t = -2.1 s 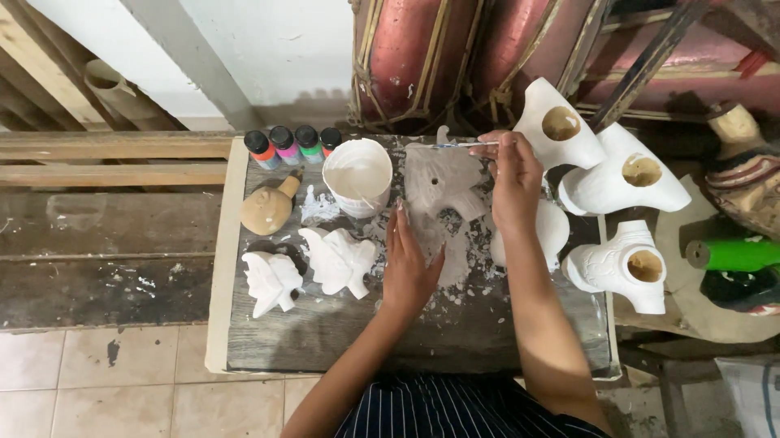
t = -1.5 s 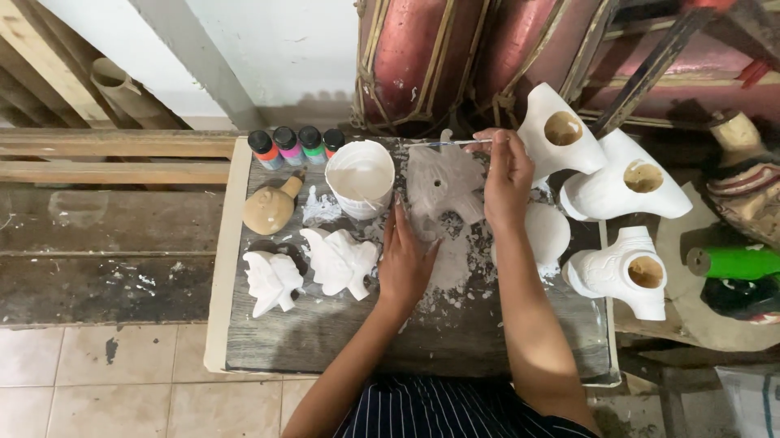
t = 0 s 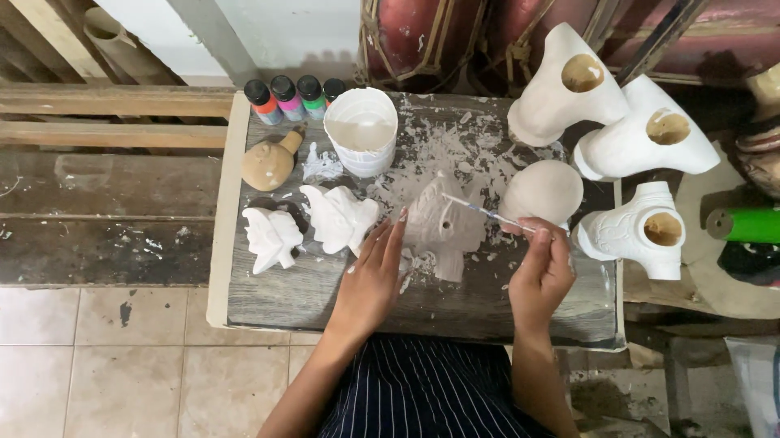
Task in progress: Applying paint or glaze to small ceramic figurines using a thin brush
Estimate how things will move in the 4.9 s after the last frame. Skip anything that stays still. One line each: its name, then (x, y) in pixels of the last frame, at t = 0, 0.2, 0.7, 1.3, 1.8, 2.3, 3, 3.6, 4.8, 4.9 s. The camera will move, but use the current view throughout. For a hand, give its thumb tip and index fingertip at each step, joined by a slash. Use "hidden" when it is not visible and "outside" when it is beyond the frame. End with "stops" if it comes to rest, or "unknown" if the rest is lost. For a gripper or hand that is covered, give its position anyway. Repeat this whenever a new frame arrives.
thin paintbrush: (494, 215) (493, 226) (496, 211) (493, 198) (493, 205) (497, 224) (502, 227) (513, 220) (501, 204) (504, 198)
left hand: (406, 270)/(401, 216) (408, 268)/(400, 213) (409, 271)/(397, 212) (408, 272)/(391, 238) (404, 266)/(389, 241) (404, 266)/(390, 239) (403, 263)/(390, 238) (409, 262)/(390, 235) stops
right hand: (548, 232)/(524, 227) (550, 234)/(525, 234) (552, 215)/(526, 219) (539, 201)/(515, 203) (550, 210)/(523, 211) (556, 222)/(528, 228) (569, 227)/(542, 233) (577, 229)/(554, 230) (556, 208)/(531, 211) (558, 208)/(533, 207)

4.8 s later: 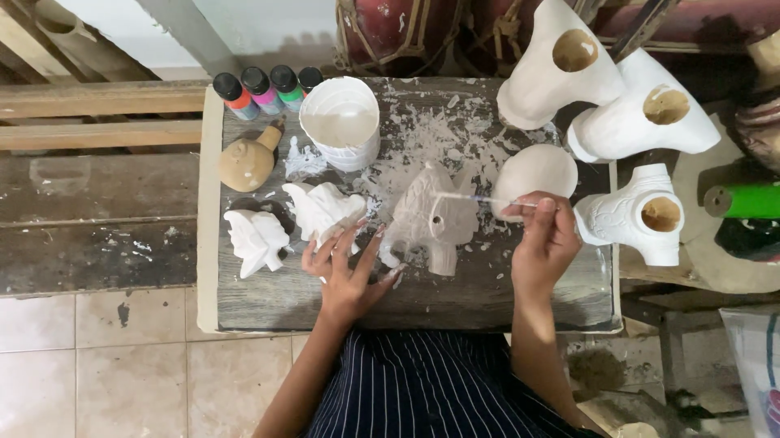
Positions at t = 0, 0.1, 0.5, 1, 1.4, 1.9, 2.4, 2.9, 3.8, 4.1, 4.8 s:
thin paintbrush: (491, 200) (494, 192) (481, 198) (470, 200) (476, 182) (482, 196) (477, 212) (489, 226) (497, 237) (499, 230) (499, 227)
right hand: (549, 202)/(523, 205) (550, 201)/(525, 201) (543, 198)/(516, 201) (532, 195)/(505, 198) (527, 185)/(503, 187) (544, 202)/(515, 203) (541, 217)/(517, 217) (547, 227)/(521, 231) (561, 236)/(535, 240) (566, 235)/(543, 236) (567, 228)/(543, 232)

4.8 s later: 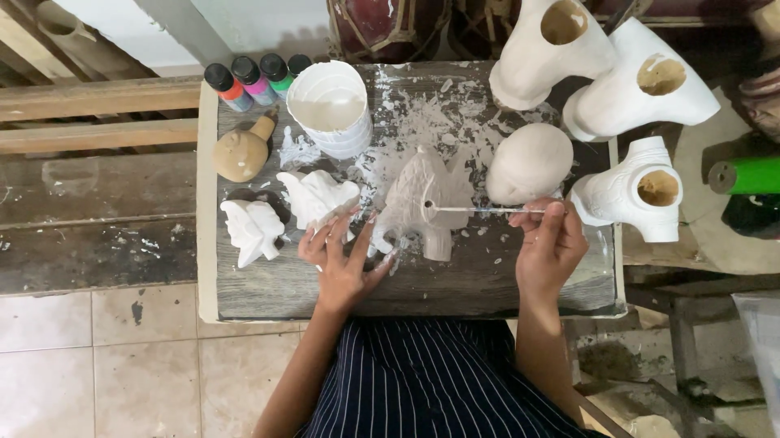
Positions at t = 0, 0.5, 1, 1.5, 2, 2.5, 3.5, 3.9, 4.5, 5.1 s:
thin paintbrush: (491, 209) (489, 197) (484, 189) (493, 199) (497, 204) (499, 201) (510, 190) (501, 204) (493, 200) (492, 177)
right hand: (560, 207)/(536, 212) (557, 199)/(533, 202) (552, 192)/(529, 193) (559, 195)/(534, 200) (560, 206)/(538, 209) (564, 205)/(540, 212) (576, 202)/(549, 201) (569, 198)/(546, 206) (560, 190)/(533, 197) (557, 182)/(532, 182)

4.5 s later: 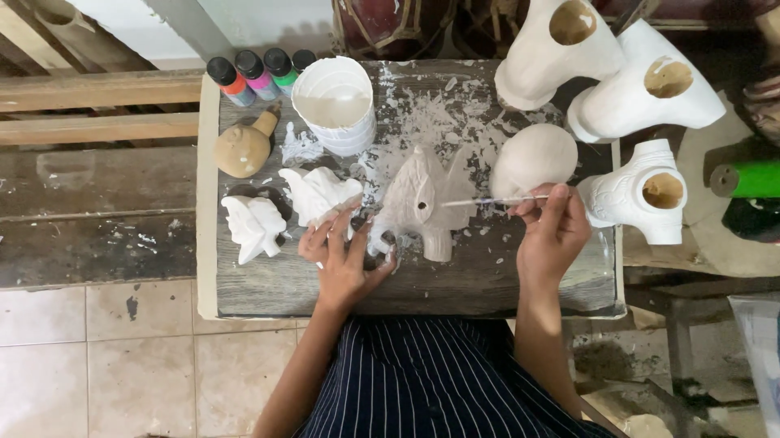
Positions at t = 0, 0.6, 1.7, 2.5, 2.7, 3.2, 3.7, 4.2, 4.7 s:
thin paintbrush: (497, 201) (496, 177) (489, 216) (498, 226) (510, 206) (403, 65) (356, 75) (406, 87) (467, 185)
right hand: (564, 191)/(537, 198) (562, 183)/(536, 183) (555, 204)/(529, 216) (561, 217)/(537, 226) (585, 207)/(559, 211) (447, 42)/(428, 49) (366, 52)/(365, 69) (471, 59)/(453, 79) (534, 166)/(512, 179)

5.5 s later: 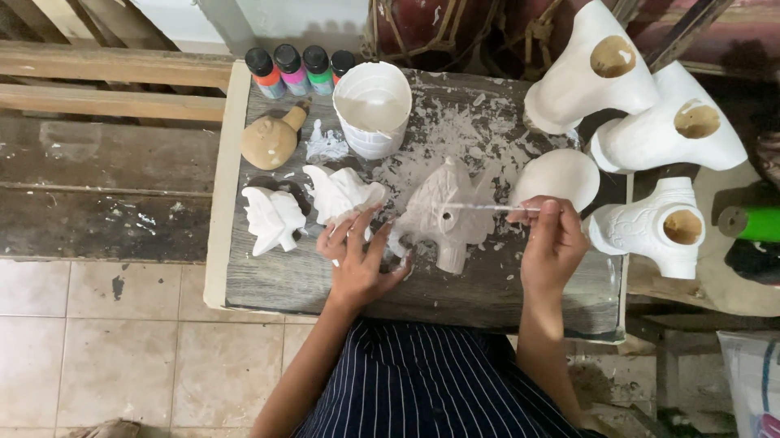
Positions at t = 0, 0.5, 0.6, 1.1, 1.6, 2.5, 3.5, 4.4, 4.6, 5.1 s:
thin paintbrush: (491, 207) (500, 208) (494, 205) (495, 201) (486, 201) (495, 217) (494, 193) (491, 178) (484, 183) (486, 195)
right hand: (552, 203)/(527, 211) (561, 207)/(534, 215) (556, 206)/(531, 212) (553, 198)/(526, 205) (546, 190)/(520, 197) (556, 205)/(529, 215) (560, 188)/(534, 194) (551, 171)/(523, 177) (542, 168)/(514, 176) (549, 183)/(521, 190)

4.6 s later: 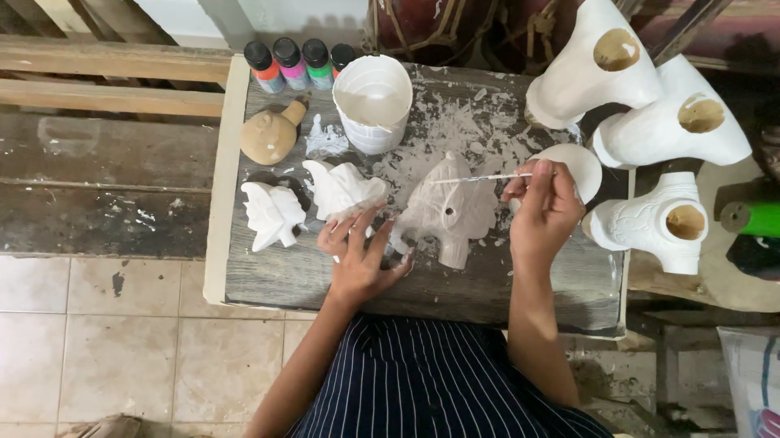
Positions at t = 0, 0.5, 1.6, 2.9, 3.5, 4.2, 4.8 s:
thin paintbrush: (486, 178) (488, 190) (496, 216) (500, 202) (491, 201) (488, 207) (474, 216)
right hand: (545, 163)/(517, 171) (553, 178)/(524, 185) (553, 208)/(529, 218) (564, 203)/(533, 209) (555, 199)/(524, 204) (541, 195)/(516, 203) (526, 194)/(501, 208)

